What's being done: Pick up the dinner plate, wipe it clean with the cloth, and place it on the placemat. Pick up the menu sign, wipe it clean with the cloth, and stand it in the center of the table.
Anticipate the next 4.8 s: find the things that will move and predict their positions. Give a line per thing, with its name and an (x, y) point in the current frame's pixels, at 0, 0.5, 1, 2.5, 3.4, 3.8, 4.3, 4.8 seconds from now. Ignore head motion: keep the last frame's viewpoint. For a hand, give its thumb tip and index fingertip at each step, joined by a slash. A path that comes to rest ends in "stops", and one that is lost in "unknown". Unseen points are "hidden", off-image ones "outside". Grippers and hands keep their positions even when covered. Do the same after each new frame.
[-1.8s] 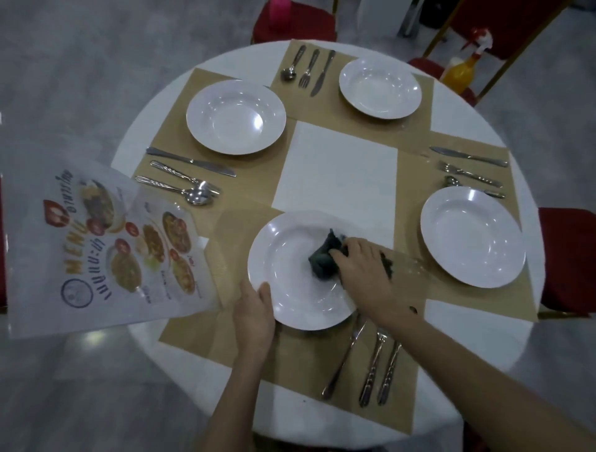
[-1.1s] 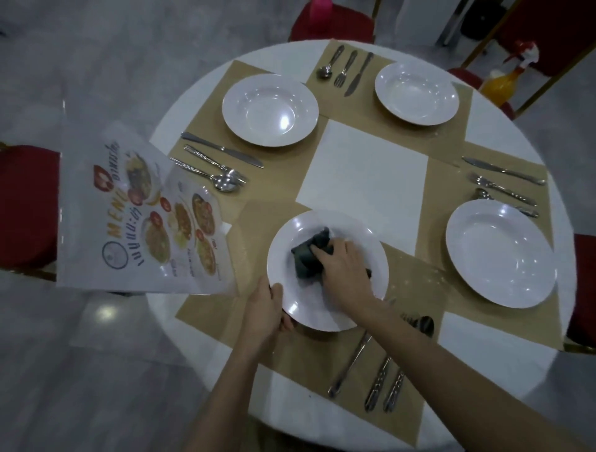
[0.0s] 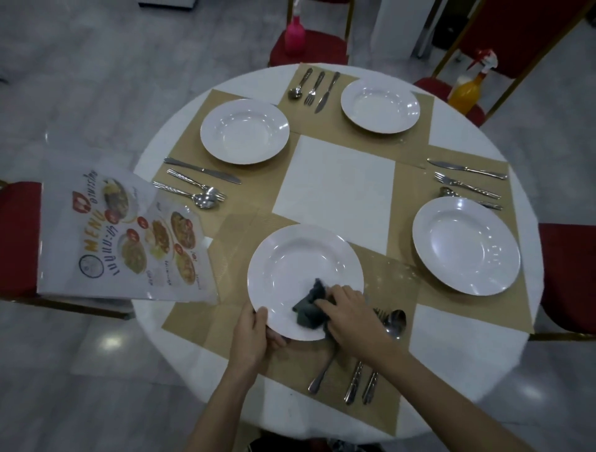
white dinner plate: (305, 281) (304, 279) (297, 295) stops
dark green cloth: (314, 307) (285, 306) (318, 301) (85, 194) (97, 255) (114, 269) (108, 200) (134, 170)
menu sign in clear stand: (128, 238) (128, 238) (128, 238) (146, 220) (148, 208) (149, 211) (147, 217) (144, 216)
left hand: (262, 307)/(271, 310) (265, 308)/(276, 317) (253, 321)/(262, 326) (18, 175)/(39, 157) (10, 155)/(39, 143) (12, 157)/(42, 145) stops
right hand: (334, 323)/(324, 309) (299, 314)/(291, 307) (331, 311)/(323, 287) (122, 209)/(90, 171) (119, 261)/(91, 238) (133, 275)/(115, 267) (92, 217)/(118, 193) (132, 181)/(142, 159)

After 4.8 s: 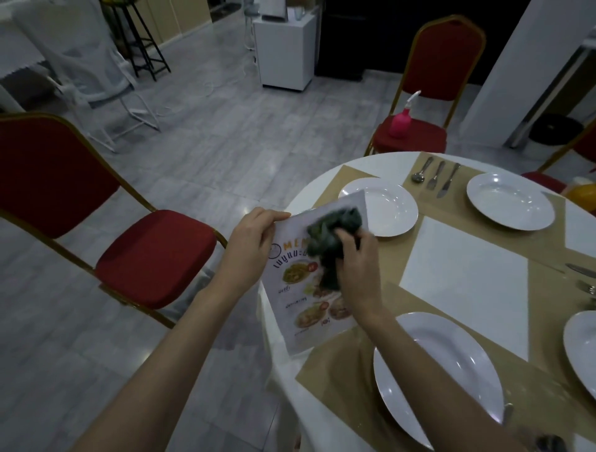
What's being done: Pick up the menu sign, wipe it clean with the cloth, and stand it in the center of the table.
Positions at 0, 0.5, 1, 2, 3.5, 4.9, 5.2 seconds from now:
dark green cloth: (332, 238) (329, 235) (344, 268) (349, 283) (341, 267) (341, 274) (329, 325)
left hand: (270, 222)/(285, 213) (281, 223)/(283, 208) (269, 222)/(280, 203) (272, 225)/(282, 208) (276, 229)/(285, 216) stops
right hand: (330, 247)/(338, 229) (338, 246)/(339, 230) (352, 273)/(351, 259) (347, 290)/(352, 278) (347, 278)/(344, 261) (345, 287)/(346, 271) (334, 331)/(330, 315)

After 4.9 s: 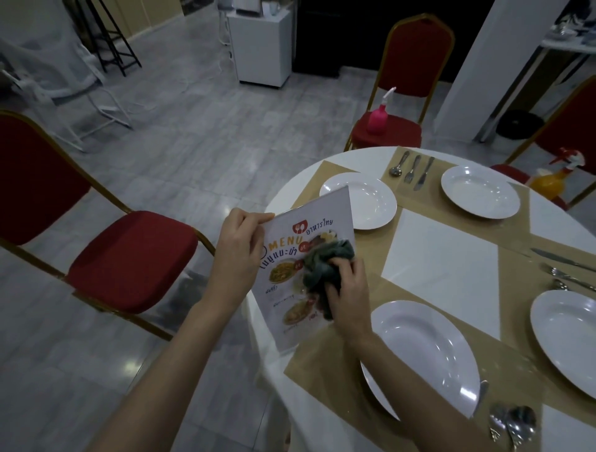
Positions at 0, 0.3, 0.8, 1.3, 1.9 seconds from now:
dark green cloth: (325, 267) (315, 318) (320, 351) stops
menu sign in clear stand: (304, 268) (307, 268) (306, 270) (313, 262) (499, 206)
left hand: (261, 225)/(269, 212) (264, 223)/(273, 211) (263, 230)/(270, 206) (273, 226)/(264, 196) (472, 148)/(478, 125)
right hand: (329, 279)/(330, 264) (320, 323)/(316, 308) (339, 293)/(347, 278) (359, 236)/(357, 222) (560, 214)/(556, 207)

